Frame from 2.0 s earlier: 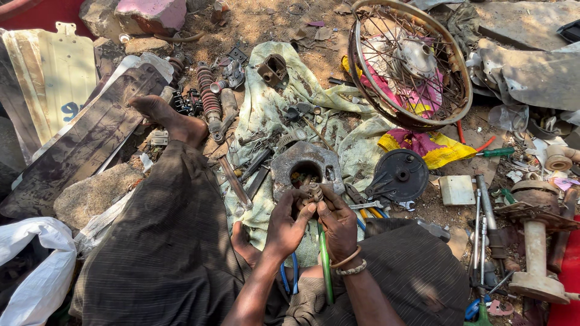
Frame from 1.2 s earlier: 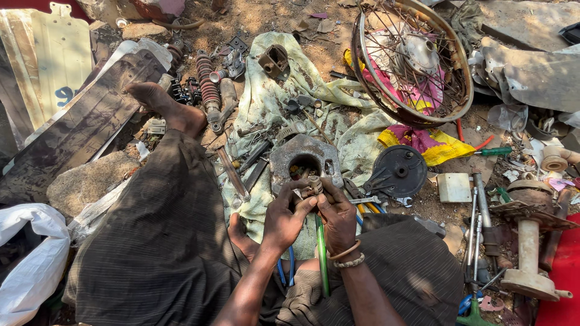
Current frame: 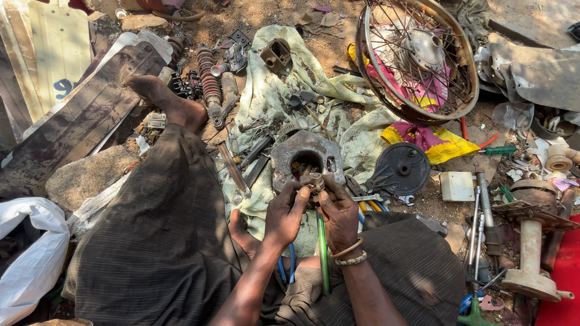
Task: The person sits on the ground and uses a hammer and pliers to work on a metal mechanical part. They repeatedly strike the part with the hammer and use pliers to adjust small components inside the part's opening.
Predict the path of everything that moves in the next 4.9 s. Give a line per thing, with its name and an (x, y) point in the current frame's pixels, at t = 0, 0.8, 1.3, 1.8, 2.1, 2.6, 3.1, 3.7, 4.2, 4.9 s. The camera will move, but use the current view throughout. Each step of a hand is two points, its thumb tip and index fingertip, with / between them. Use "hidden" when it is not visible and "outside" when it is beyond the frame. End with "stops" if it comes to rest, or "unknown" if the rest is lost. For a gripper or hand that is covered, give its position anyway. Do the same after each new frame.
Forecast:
small rusty metal mechanical part: (313, 182) (315, 183) (330, 183) (335, 180) (324, 182) (283, 212) (247, 186) hidden hidden (239, 197)
small silver open-ended wrench: (366, 197) (366, 197) (366, 197) (366, 197) (366, 197) (366, 197) (359, 192) (407, 190) (333, 191) (265, 218)
left hand: (308, 190)/(308, 187) (280, 185)/(289, 201) (278, 208)/(283, 205) (236, 232)/(240, 221) (75, 248)/(36, 236) (277, 204)/(285, 192) (234, 166)/(251, 170) outside/(329, 321) (278, 224)/(293, 240) (223, 182)/(237, 183)
right hand: (324, 193)/(325, 176) (327, 191)/(325, 175) (344, 187)/(342, 175) (345, 186)/(345, 173) (338, 186)/(335, 174) (299, 214)/(289, 206) (372, 184)/(374, 174) (385, 193)/(387, 185) (336, 202)/(333, 198) (268, 224)/(266, 234)

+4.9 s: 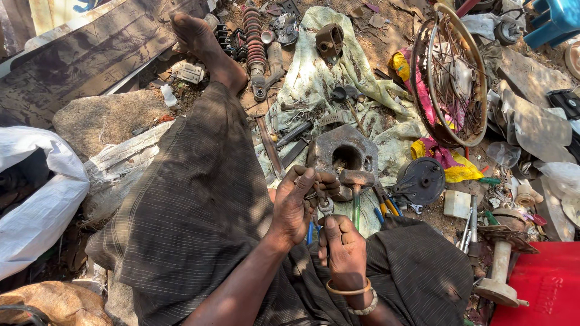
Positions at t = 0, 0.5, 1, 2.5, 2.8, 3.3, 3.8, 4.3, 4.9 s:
small rusty metal mechanical part: (319, 190) (310, 192) (305, 194) (338, 168) (348, 165) (327, 170) (312, 176) (321, 169) (328, 174)
small silver open-ended wrench: (327, 214) (322, 211) (314, 208) (332, 201) (329, 198) (343, 190) (355, 185) (325, 205) (323, 198)
left hand: (308, 172)/(313, 175) (317, 178)/(319, 180) (305, 168)/(310, 178) (324, 138)/(334, 151) (337, 136)/(343, 150) (318, 141)/(328, 155) (317, 153)/(317, 168) (313, 143)/(320, 152) (320, 145)/(326, 158)
right hand: (330, 220)/(321, 228) (321, 215)/(312, 223) (317, 210)/(318, 209) (348, 196)/(335, 191) (346, 193)/(335, 196) (352, 192)/(348, 179) (363, 194)/(362, 183) (339, 207)/(330, 204) (336, 204)/(328, 196)

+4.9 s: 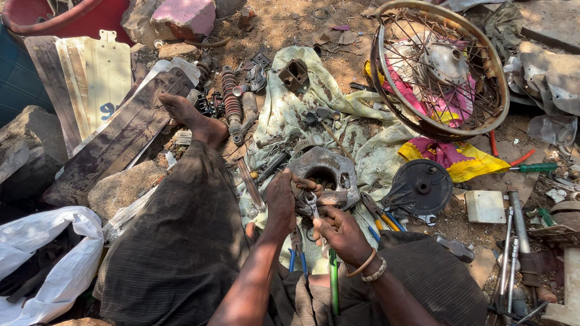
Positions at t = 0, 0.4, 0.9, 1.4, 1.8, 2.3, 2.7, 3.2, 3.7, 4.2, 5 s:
small rusty metal mechanical part: (302, 194) (288, 189) (302, 195) (303, 194) (301, 196) (300, 197) (299, 198) (277, 214) (293, 203) (298, 203) (294, 196)
small silver open-ended wrench: (317, 217) (337, 207) (308, 224) (306, 224) (320, 226) (322, 216) (323, 215) (336, 204) (309, 229) (306, 227) (327, 214)
left hand: (286, 169)/(295, 180) (282, 168)/(287, 179) (281, 171)/(300, 175) (283, 172)/(305, 180) (285, 170)/(297, 183) (288, 178)/(304, 184) (287, 179)/(302, 186) (282, 191)/(286, 209) (274, 179)/(292, 190) (273, 180)/(297, 194) (271, 171)/(285, 184)
right hand: (318, 221)/(315, 214) (330, 213)/(327, 205) (308, 220)/(302, 218) (308, 219)/(305, 220) (316, 216)/(311, 215) (313, 213)/(318, 201) (313, 216)/(320, 202) (322, 215)/(329, 220) (306, 225)/(305, 239) (304, 223)/(304, 237) (321, 214)/(319, 217)

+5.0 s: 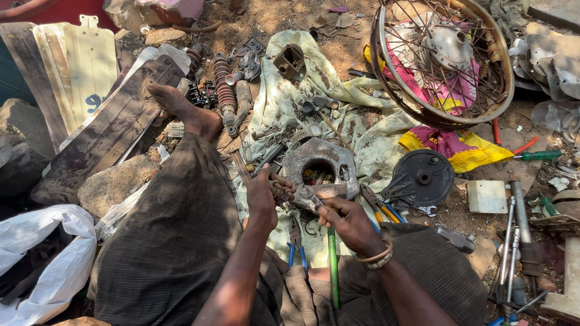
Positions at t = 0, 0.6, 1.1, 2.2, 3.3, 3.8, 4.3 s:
small rusty metal mechanical part: (292, 193) (298, 196) (304, 200) (302, 197) (300, 202) (279, 199) (316, 206)
small silver open-ended wrench: (326, 210) (304, 223) (325, 208) (322, 207) (312, 231) (351, 207) (398, 216)
left hand: (267, 167)/(281, 181) (275, 175)/(294, 187) (293, 179)/(293, 200) (292, 181)/(292, 203) (276, 178)/(300, 193) (274, 176)/(284, 199) (312, 192)/(312, 197)
right hand: (319, 211)/(318, 214) (303, 221)/(301, 206) (335, 218)/(317, 205) (327, 215)/(315, 204) (306, 224)/(303, 230) (359, 208)/(351, 204) (318, 205)/(308, 217)

